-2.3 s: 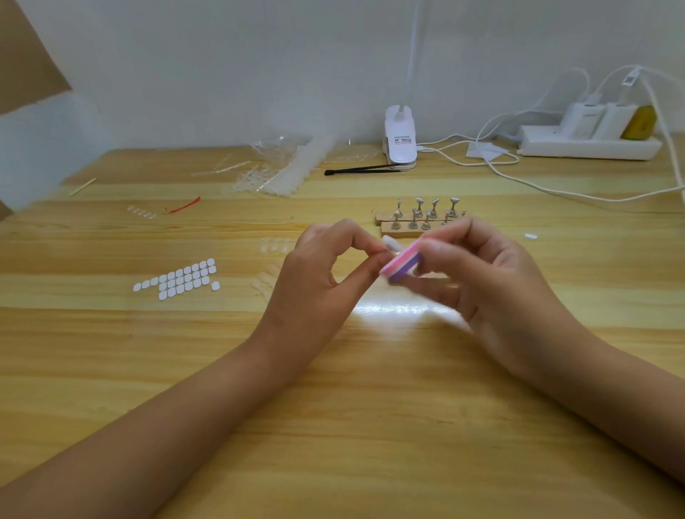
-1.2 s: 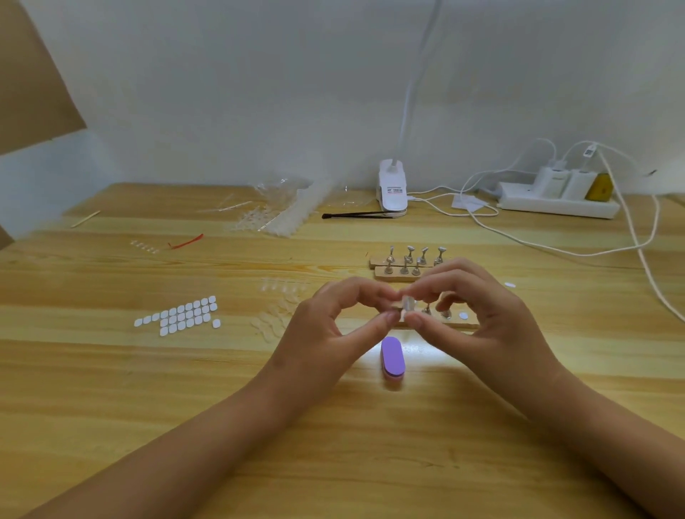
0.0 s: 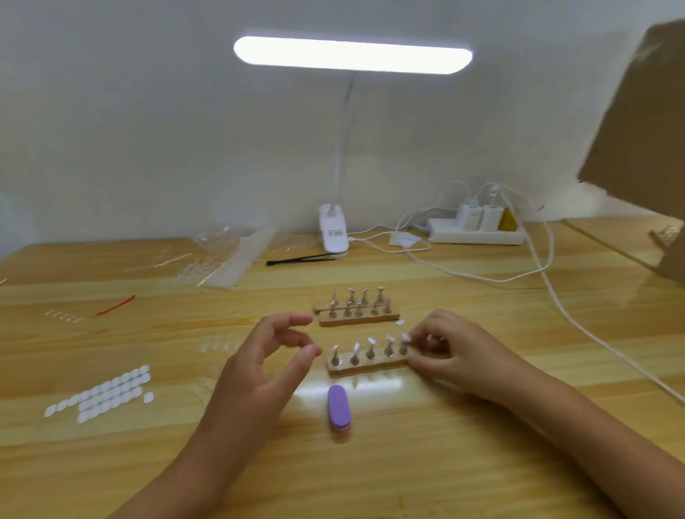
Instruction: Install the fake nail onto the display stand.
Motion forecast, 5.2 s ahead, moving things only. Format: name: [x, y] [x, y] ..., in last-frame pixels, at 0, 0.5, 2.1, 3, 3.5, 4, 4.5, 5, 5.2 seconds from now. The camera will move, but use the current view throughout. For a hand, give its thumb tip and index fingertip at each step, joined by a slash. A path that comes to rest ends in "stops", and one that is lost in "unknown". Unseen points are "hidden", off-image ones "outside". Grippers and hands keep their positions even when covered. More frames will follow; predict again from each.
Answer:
wooden nail display stand: [360, 317] [360, 317] [360, 317] [360, 317] [360, 317] [360, 317] [350, 319] [355, 352] [351, 354]
clear strip of fake nails: [218, 344] [218, 344] [218, 344] [218, 344] [239, 333] [326, 314] [294, 316] [292, 320] [294, 324]

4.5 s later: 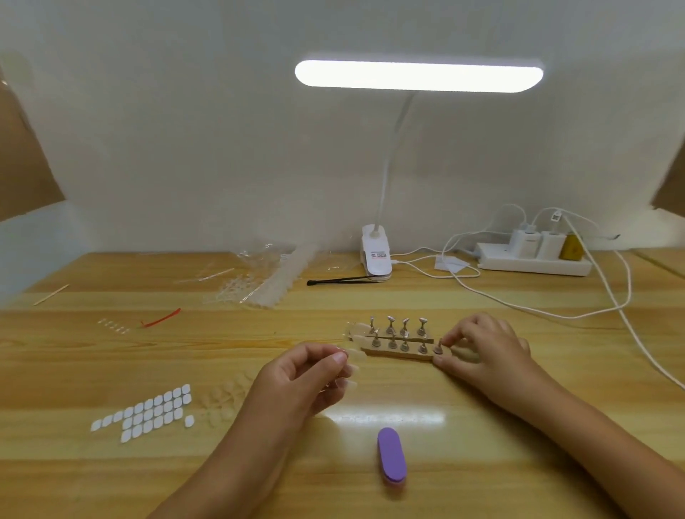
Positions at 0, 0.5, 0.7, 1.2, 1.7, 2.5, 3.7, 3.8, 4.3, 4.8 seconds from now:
wooden nail display stand: [404, 351] [414, 393] [419, 397] stops
clear strip of fake nails: [352, 349] [351, 353] [354, 359] [398, 395] [387, 395] [376, 402] [360, 384] [361, 385] [380, 408] [391, 422]
translucent fake nail: hidden hidden hidden hidden hidden [389, 394] hidden hidden hidden [416, 363]
left hand: [343, 356]/[350, 351] [341, 359]/[350, 348] [350, 363]/[354, 355] [403, 401]/[388, 396] [387, 396]/[387, 388] [386, 403]/[372, 404] [369, 366]/[368, 367] [376, 373]/[373, 365] [388, 388]/[386, 376] [406, 404]/[392, 395]
right hand: [429, 353]/[438, 343] [450, 384]/[436, 363] [461, 336]/[447, 318] [410, 369]/[402, 367] [403, 372]/[394, 366] [370, 409]/[390, 403] [463, 320]/[443, 303] [453, 327]/[438, 320] [421, 369]/[397, 357] [427, 373]/[402, 346]

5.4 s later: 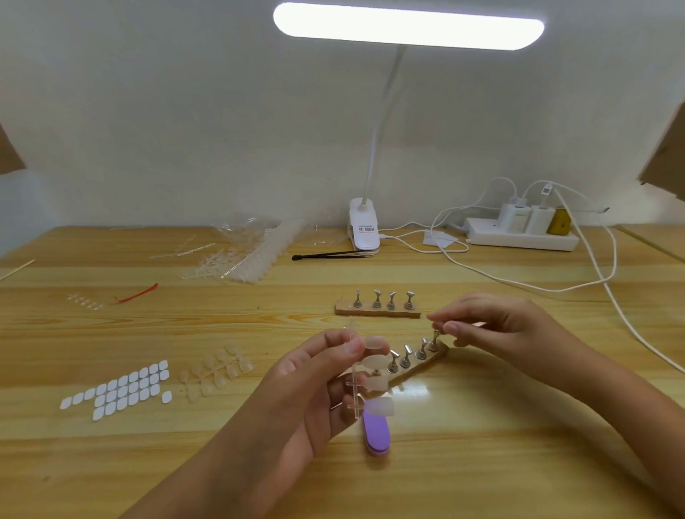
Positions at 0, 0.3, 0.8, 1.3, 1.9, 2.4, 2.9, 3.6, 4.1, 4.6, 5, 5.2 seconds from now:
clear strip of fake nails: [367, 377] [363, 372] [363, 374] [364, 378] [376, 389] [386, 383] [377, 384] [405, 373] [396, 369] [373, 339] stops
translucent fake nail: hidden hidden hidden hidden [386, 357] [390, 353] [392, 348] [395, 341] [398, 340] hidden hidden hidden
left hand: [375, 364]/[379, 344] [362, 356]/[374, 346] [364, 351]/[368, 341] [373, 361]/[375, 351] [380, 369]/[385, 365] [386, 377]/[368, 363] [380, 365]/[361, 376] [399, 368]/[376, 369] [374, 358]/[366, 356] [359, 336]/[362, 327] [355, 335]/[363, 318] [357, 339]/[363, 321]
right hand: [451, 331]/[427, 317] [445, 337]/[427, 324] [440, 338]/[419, 329] [443, 341]/[424, 325] [384, 366]/[389, 372] [386, 356]/[405, 363] [384, 349]/[399, 356] [402, 342]/[390, 354] [408, 329]/[404, 337] [405, 340]/[392, 324] [406, 348]/[387, 333] [409, 348]/[390, 331]

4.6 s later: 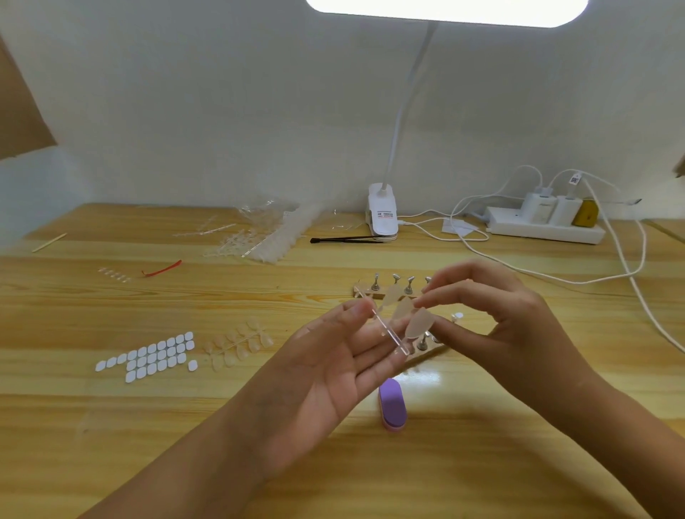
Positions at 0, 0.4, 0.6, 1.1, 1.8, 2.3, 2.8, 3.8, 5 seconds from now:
clear strip of fake nails: [396, 317] [397, 317] [399, 320] [352, 287] [365, 292] [402, 347] [391, 348] [444, 378] [365, 290]
translucent fake nail: [392, 294] [392, 295] [396, 299] hidden hidden [399, 328] [393, 344] [424, 307] [425, 330]
translucent fake nail: [402, 308] [403, 310] [408, 314] hidden hidden hidden hidden [456, 364] hidden
left hand: [383, 312]/[384, 306] [380, 311]/[385, 298] [382, 314]/[385, 300] [340, 288]/[340, 292] [343, 288]/[346, 291] [383, 328]/[382, 330] [387, 334]/[375, 358] [419, 347]/[409, 354] [338, 286]/[344, 289]
right hand: [427, 320]/[414, 305] [427, 328]/[409, 313] [431, 328]/[411, 311] [450, 332]/[442, 318] [444, 340]/[432, 323] [432, 307]/[414, 310] [393, 341]/[406, 345] [431, 319]/[427, 318] [431, 341]/[425, 329]

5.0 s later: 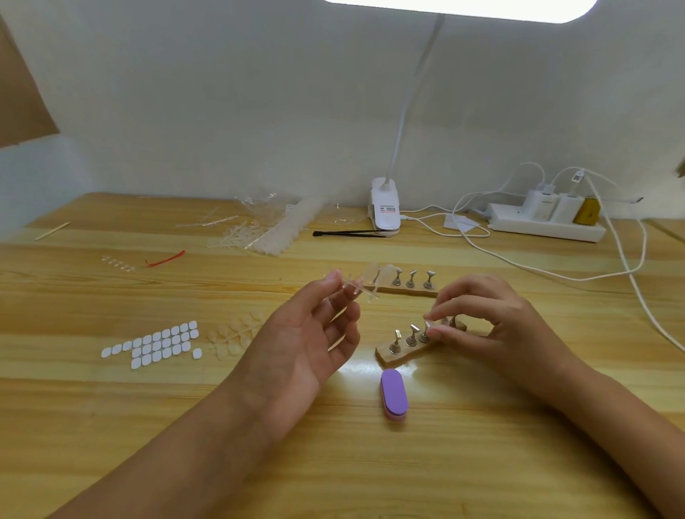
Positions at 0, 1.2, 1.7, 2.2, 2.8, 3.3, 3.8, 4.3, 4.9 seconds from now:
clear strip of fake nails: [370, 281] [389, 321] [395, 333] [426, 362] [410, 309] [371, 282] [372, 282] [371, 282] [366, 282]
translucent fake nail: hidden [391, 313] [405, 332] [436, 302] [427, 310] [421, 315] [413, 328] [413, 327] [420, 323]
left hand: [344, 277]/[350, 280] [364, 299]/[358, 305] [378, 312]/[370, 328] [416, 357]/[414, 358] [387, 301]/[383, 307] [349, 284]/[348, 284] stops
right hand: [433, 334]/[427, 322] [436, 285]/[424, 292] [403, 329]/[415, 330] [439, 300]/[443, 309] [431, 309]/[420, 296] [426, 326]/[415, 310] [420, 335]/[410, 322] [420, 335]/[411, 321] [432, 330]/[419, 315]

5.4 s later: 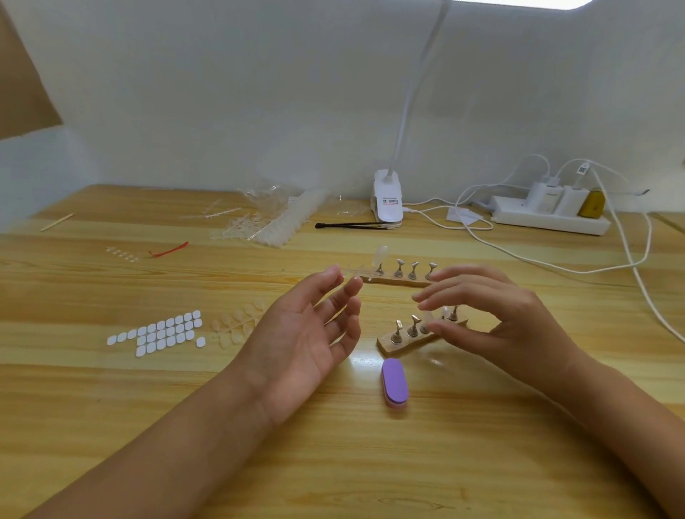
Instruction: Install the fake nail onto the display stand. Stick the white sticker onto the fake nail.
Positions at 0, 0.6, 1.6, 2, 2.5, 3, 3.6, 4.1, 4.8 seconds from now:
clear strip of fake nails: [365, 271] [374, 283] [369, 305] [380, 305] [236, 259] [293, 307] hidden hidden hidden
sheet of white stickers: [163, 333] [163, 333] [163, 333] [163, 333] [163, 333] [162, 326] [340, 303] [393, 321] [355, 339]
translucent fake nail: [425, 318] hidden hidden hidden hidden hidden [432, 368] stops
left hand: [344, 269]/[347, 273] [350, 279]/[346, 283] [364, 290]/[356, 297] [384, 291]/[374, 300] [237, 246]/[235, 247] [215, 345]/[213, 287] [365, 310]/[365, 279] [377, 336]/[372, 337] [373, 360]/[367, 308]
right hand: [426, 327]/[420, 310] [413, 340]/[397, 322] [415, 311]/[408, 302] [410, 313]/[410, 302] [414, 321]/[400, 318] [426, 301]/[404, 287] [419, 294]/[405, 273] [403, 324]/[403, 317] [426, 327]/[410, 259]

